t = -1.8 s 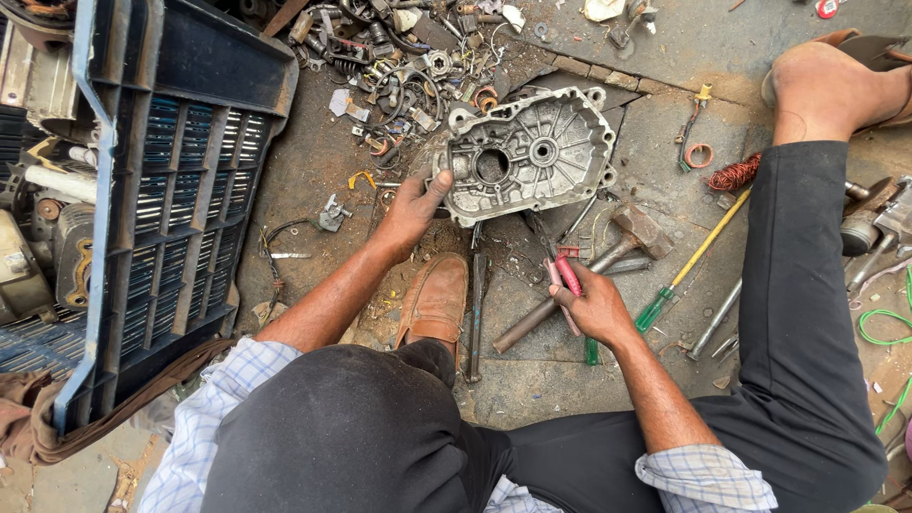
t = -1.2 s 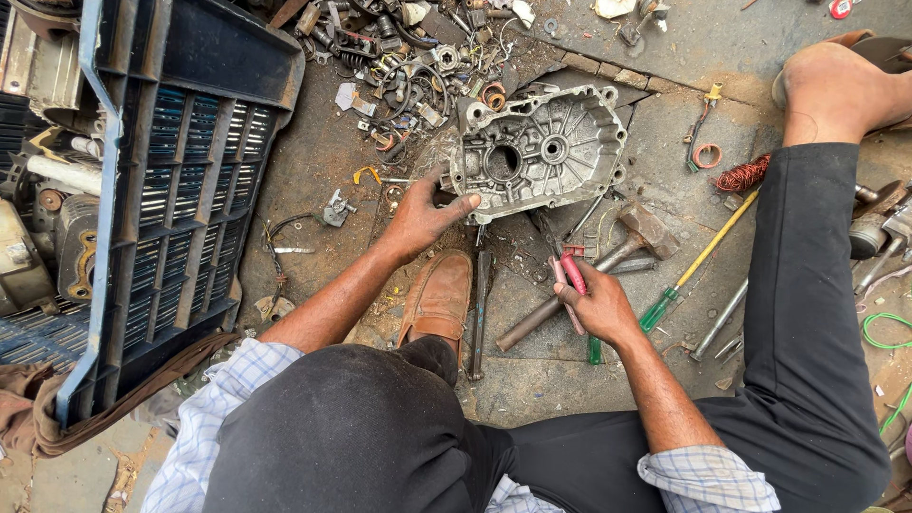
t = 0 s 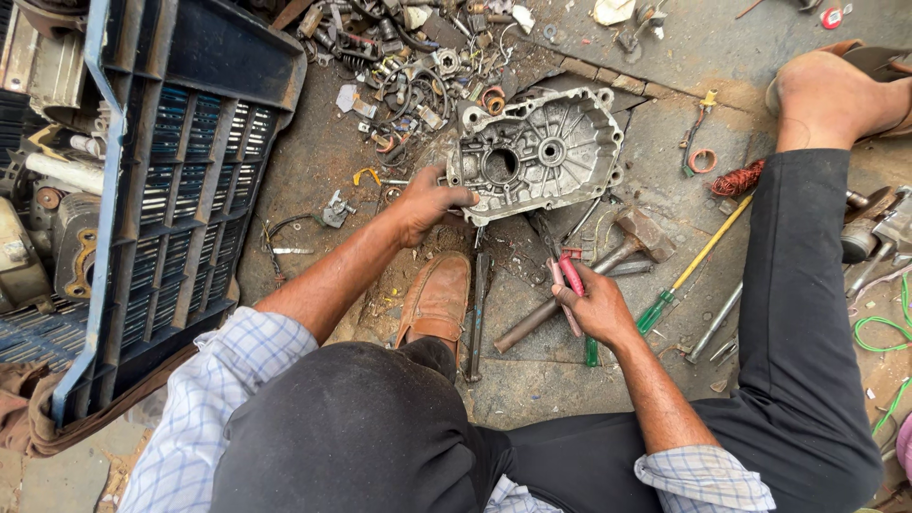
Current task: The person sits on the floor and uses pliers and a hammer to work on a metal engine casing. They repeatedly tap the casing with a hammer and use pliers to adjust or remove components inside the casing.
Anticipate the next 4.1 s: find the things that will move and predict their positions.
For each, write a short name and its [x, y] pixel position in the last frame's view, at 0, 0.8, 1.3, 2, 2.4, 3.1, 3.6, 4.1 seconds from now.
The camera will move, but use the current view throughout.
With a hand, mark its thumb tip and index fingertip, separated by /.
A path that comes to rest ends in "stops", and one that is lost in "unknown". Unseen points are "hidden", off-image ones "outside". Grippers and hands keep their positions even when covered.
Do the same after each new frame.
hollow grey engine casing half: [539, 152] [521, 124] [521, 121] [515, 128] [514, 199] [519, 228] [517, 228] [519, 242]
red-handled pliers: [560, 265] [564, 264] [564, 268] [571, 268] [576, 272] [570, 299] stops
left hand: [472, 200]/[463, 172] [479, 189]/[464, 143] [482, 191]/[454, 142] [425, 160]/[450, 108] [434, 217]/[458, 181] [445, 257]/[452, 198] [448, 262]/[467, 202] [429, 290]/[468, 228]
right hand: [553, 290]/[568, 264] [552, 290]/[564, 266] [552, 289]/[569, 265] [554, 288]/[566, 268] [550, 290]/[568, 264] [576, 267]/[550, 262] [566, 264]/[545, 264] [558, 270]/[544, 266]

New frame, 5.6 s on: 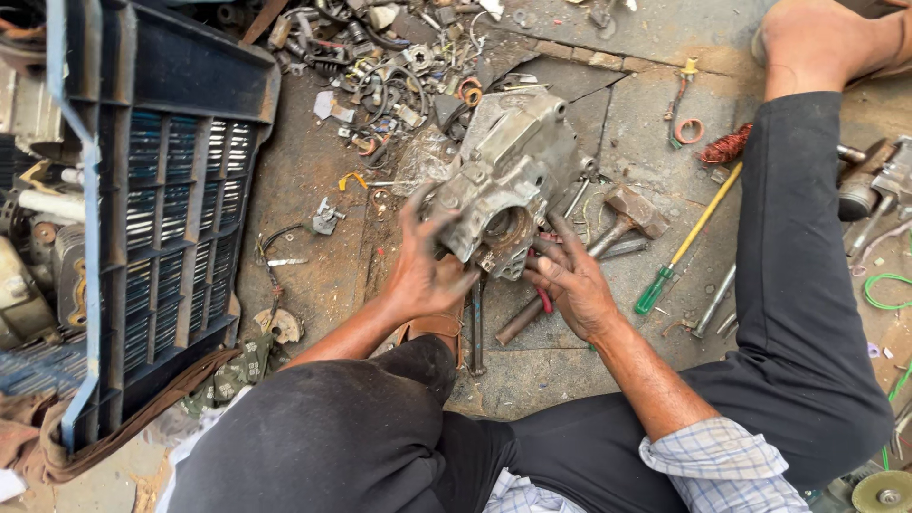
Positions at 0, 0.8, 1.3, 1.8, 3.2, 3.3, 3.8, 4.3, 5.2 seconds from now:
hollow grey engine casing half: [506, 178] [507, 155] [500, 153] [497, 153] [494, 148] [496, 149] [495, 147] stops
red-handled pliers: [543, 278] [543, 278] [543, 278] [543, 278] [543, 278] [543, 278] [538, 252] [615, 216] [635, 180]
large rusty sledge hammer: [604, 244] [604, 244] [604, 244] [602, 264] [699, 220] stops
left hand: [477, 270]/[448, 207] [458, 172]/[461, 192] [436, 157]/[452, 174] [435, 155]/[444, 173] [435, 155]/[438, 170] [436, 156]/[439, 170] [435, 155]/[439, 169] [429, 153]/[432, 161] [437, 142]/[420, 139]
right hand: [543, 262]/[554, 217] [551, 256]/[562, 214] [576, 260]/[595, 273] [591, 268]/[590, 271] [631, 239]/[661, 224] [571, 254]/[601, 231] [566, 249]/[572, 244] [630, 222]/[640, 206] [606, 231]/[615, 208]

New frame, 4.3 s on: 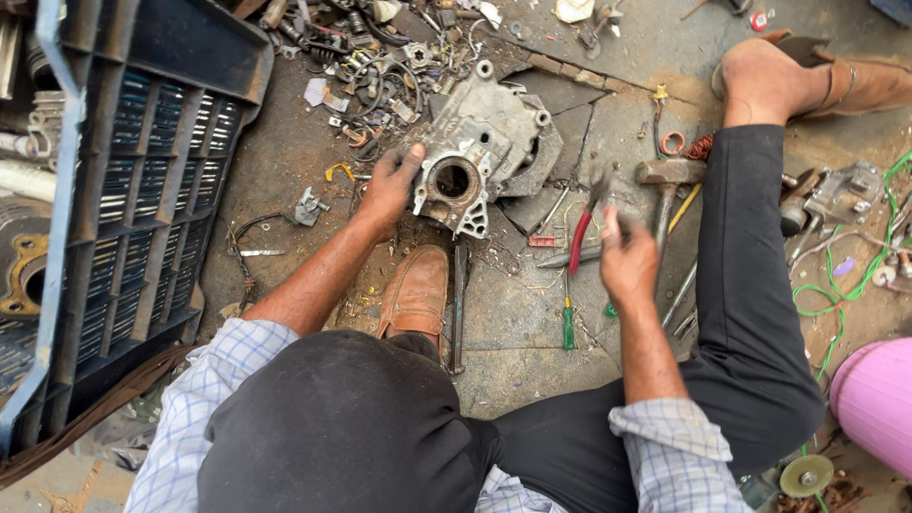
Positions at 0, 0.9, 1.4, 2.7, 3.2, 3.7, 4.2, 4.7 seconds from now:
hollow grey engine casing half: [475, 148] [478, 143] [485, 143] [510, 120] [497, 115] stops
red-handled pliers: [594, 217] [605, 188] stops
left hand: [417, 148]/[416, 158] [429, 136]/[410, 134] [449, 137]/[421, 123] [449, 108]/[450, 124] [431, 98]/[418, 98] [475, 109]/[474, 66] [473, 219]/[464, 168] [509, 215]/[478, 162]
right hand: [603, 227]/[612, 212] [581, 234]/[589, 213] [490, 238]/[488, 219] [479, 238]/[506, 209] [550, 298]/[556, 267] [556, 280]/[565, 259] [550, 279]/[558, 249] [543, 282]/[552, 253]

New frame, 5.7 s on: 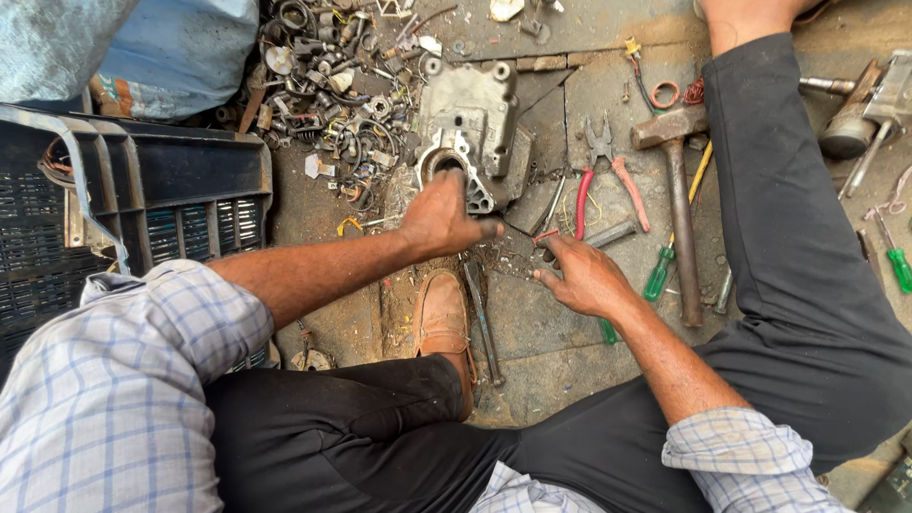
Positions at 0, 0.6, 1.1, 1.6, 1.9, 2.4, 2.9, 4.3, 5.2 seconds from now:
hollow grey engine casing half: [466, 131] [469, 135] [464, 121] [499, 134] [521, 94] stops
left hand: [493, 224]/[460, 188] [502, 241]/[475, 188] [498, 192]/[477, 170] [512, 156]/[527, 143] [450, 148]/[468, 124] [315, 190]/[327, 145] [219, 340]/[234, 269] [206, 473]/[209, 437] [160, 290]/[165, 233]
right hand: [537, 276]/[544, 242] [538, 277]/[545, 242] [535, 277]/[546, 245] [532, 277]/[543, 244] [529, 282]/[540, 244] [524, 283]/[527, 251] [836, 484]/[857, 422] outside [901, 276]/outside

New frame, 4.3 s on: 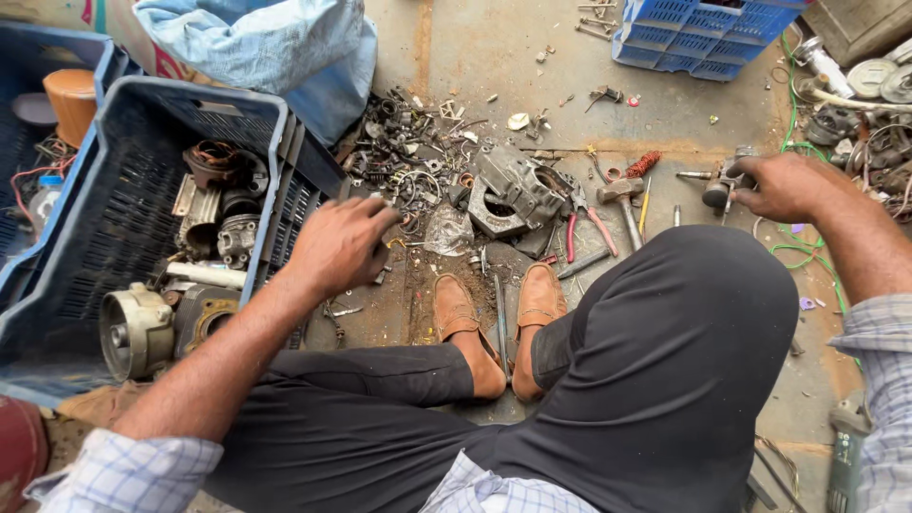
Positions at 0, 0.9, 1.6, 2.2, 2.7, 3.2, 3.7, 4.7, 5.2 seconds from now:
engine casing with crankshaft and piston: [727, 180] [727, 180] [727, 180] [727, 180] [727, 180] [741, 150] [689, 117] [558, 202] [543, 202]
left hand: [379, 249]/[394, 218] [389, 142]/[404, 116] [432, 169]/[447, 157] [423, 170]/[436, 167] [426, 177]/[440, 172] [429, 189]/[444, 184] [483, 196]/[495, 180] [493, 159]/[503, 153] [496, 167]/[516, 189]
right hand: [735, 198]/[736, 174] [737, 253]/[740, 239] [693, 366]/[714, 354] [744, 189]/[757, 179] [751, 165]/[762, 189] [719, 173]/[723, 184] [687, 182]/[718, 165] [588, 246]/[586, 227] [575, 265]/[564, 275]

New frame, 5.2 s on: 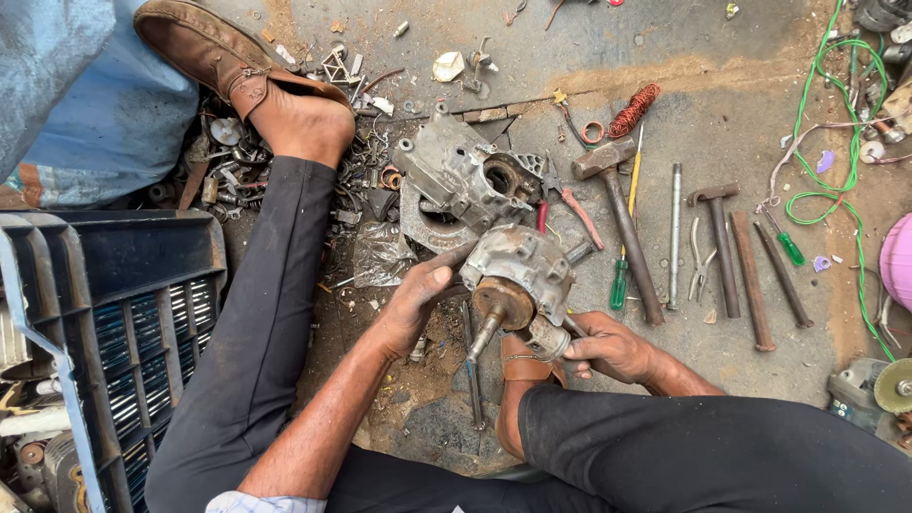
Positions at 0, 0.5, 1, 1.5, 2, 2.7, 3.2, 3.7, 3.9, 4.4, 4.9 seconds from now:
engine casing with crankshaft and piston: [517, 282] [516, 289] [500, 302] [497, 303] [495, 308] [492, 309] [497, 312] [500, 313] [499, 314] [501, 312] [512, 308]
left hand: [442, 272]/[472, 246] [448, 274]/[475, 260] [453, 257]/[472, 273] [458, 265]/[468, 269] [451, 260]/[465, 288] [452, 263]/[467, 286] [464, 277]/[478, 272] stops
right hand: [568, 348]/[553, 352] [561, 355]/[555, 366] [558, 377]/[547, 375] [554, 384]/[545, 367] [550, 381]/[539, 347] [554, 379]/[542, 347] [562, 384]/[553, 361] [562, 387]/[553, 365] stops

